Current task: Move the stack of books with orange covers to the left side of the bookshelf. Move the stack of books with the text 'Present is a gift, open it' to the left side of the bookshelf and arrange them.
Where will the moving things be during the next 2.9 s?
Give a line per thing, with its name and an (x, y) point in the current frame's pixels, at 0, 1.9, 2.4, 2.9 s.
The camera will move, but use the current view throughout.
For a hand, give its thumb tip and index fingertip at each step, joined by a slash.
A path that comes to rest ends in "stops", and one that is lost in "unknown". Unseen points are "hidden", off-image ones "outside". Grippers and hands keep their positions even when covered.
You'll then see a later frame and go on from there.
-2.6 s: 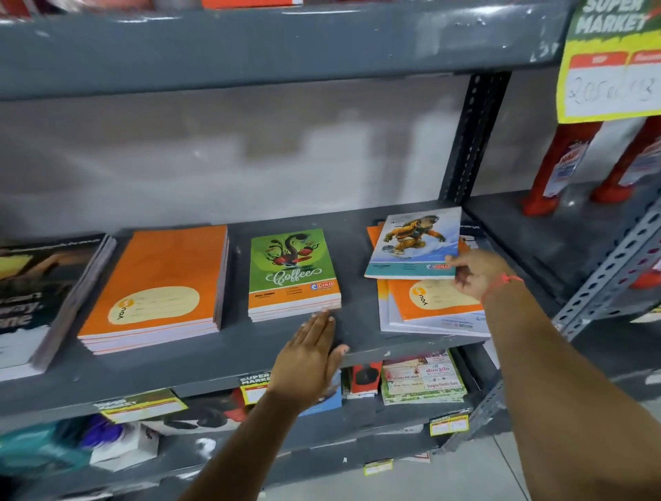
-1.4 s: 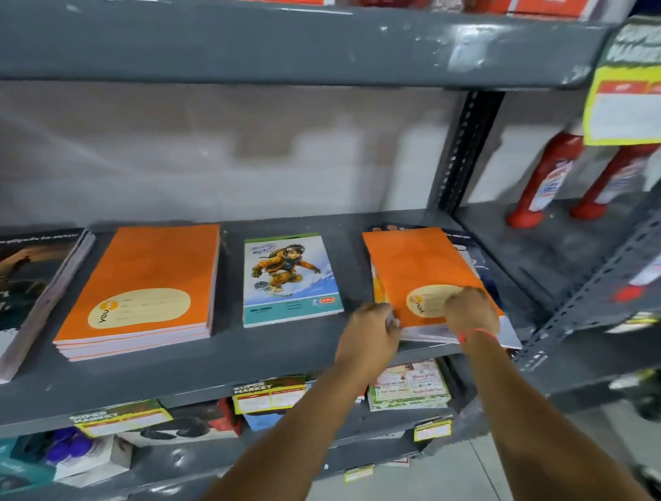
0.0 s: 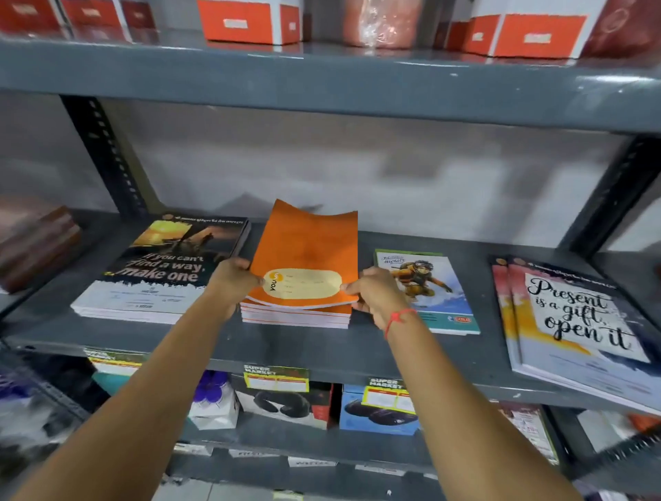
bunch of orange notebooks: (307, 255) (291, 261) stops
'Present is a gift' notebooks: (580, 325) (639, 332) (346, 253) (150, 255)
left hand: (262, 282)/(265, 276) (532, 331)/(549, 332) (271, 268)/(268, 266) (78, 269)/(89, 262)

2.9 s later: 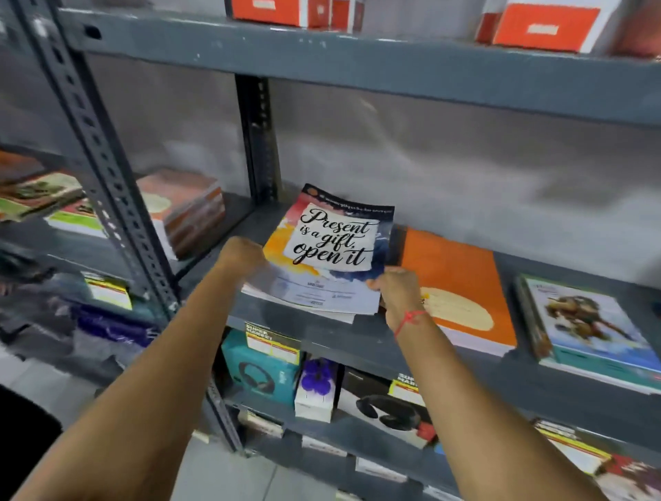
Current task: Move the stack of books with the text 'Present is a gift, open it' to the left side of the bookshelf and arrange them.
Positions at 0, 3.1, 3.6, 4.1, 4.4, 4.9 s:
'Present is a gift' notebooks: (325, 248) (309, 305) hidden hidden hidden hidden
'Present is a gift' notebooks: hidden (334, 248) (314, 261) (311, 261) (314, 257) (313, 255)
left hand: (256, 250)/(258, 244) (269, 266)/(279, 259) (253, 279)/(246, 258) (245, 296)/(244, 269) (248, 295)/(246, 272) (247, 290)/(244, 269)
right hand: (367, 285)/(368, 275) (383, 289)/(386, 286) (359, 304)/(372, 293) (332, 329)/(358, 292) (341, 323)/(360, 294) (340, 317)/(359, 292)

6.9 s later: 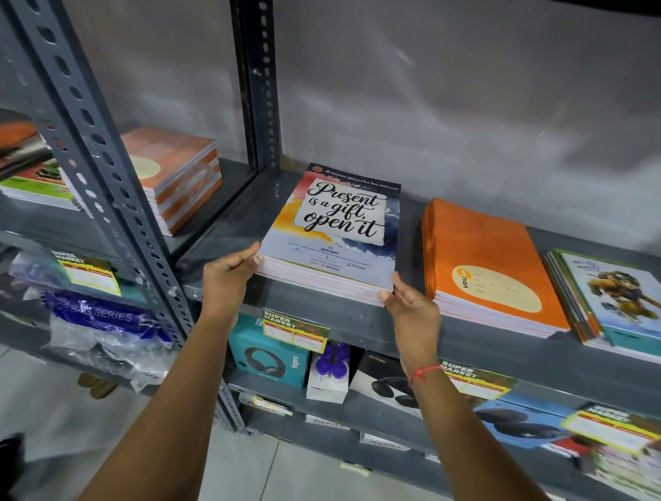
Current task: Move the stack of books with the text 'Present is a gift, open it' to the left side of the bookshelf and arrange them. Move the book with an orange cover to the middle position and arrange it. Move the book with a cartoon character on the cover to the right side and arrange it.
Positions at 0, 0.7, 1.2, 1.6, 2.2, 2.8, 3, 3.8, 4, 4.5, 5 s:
cartoon snowboarder notebook: (616, 297) (616, 297) (616, 297) (616, 297) (616, 297) (616, 297) (616, 297) (587, 297) (584, 295) (582, 292) (580, 290)
left hand: (259, 258)/(253, 244) (454, 284)/(431, 257) (458, 302)/(440, 277) (452, 295)/(437, 276) (444, 293)/(430, 277) (454, 291)/(433, 275) (608, 345)/(596, 305) (616, 349)/(595, 321) (615, 344)/(595, 319) (607, 336)/(590, 321) (604, 334)/(590, 320)
right hand: (380, 294)/(392, 275) (582, 319)/(589, 307) (559, 328)/(564, 300) (554, 322)/(558, 301) (556, 324)/(557, 304) (567, 331)/(560, 312) outside outside outside outside outside

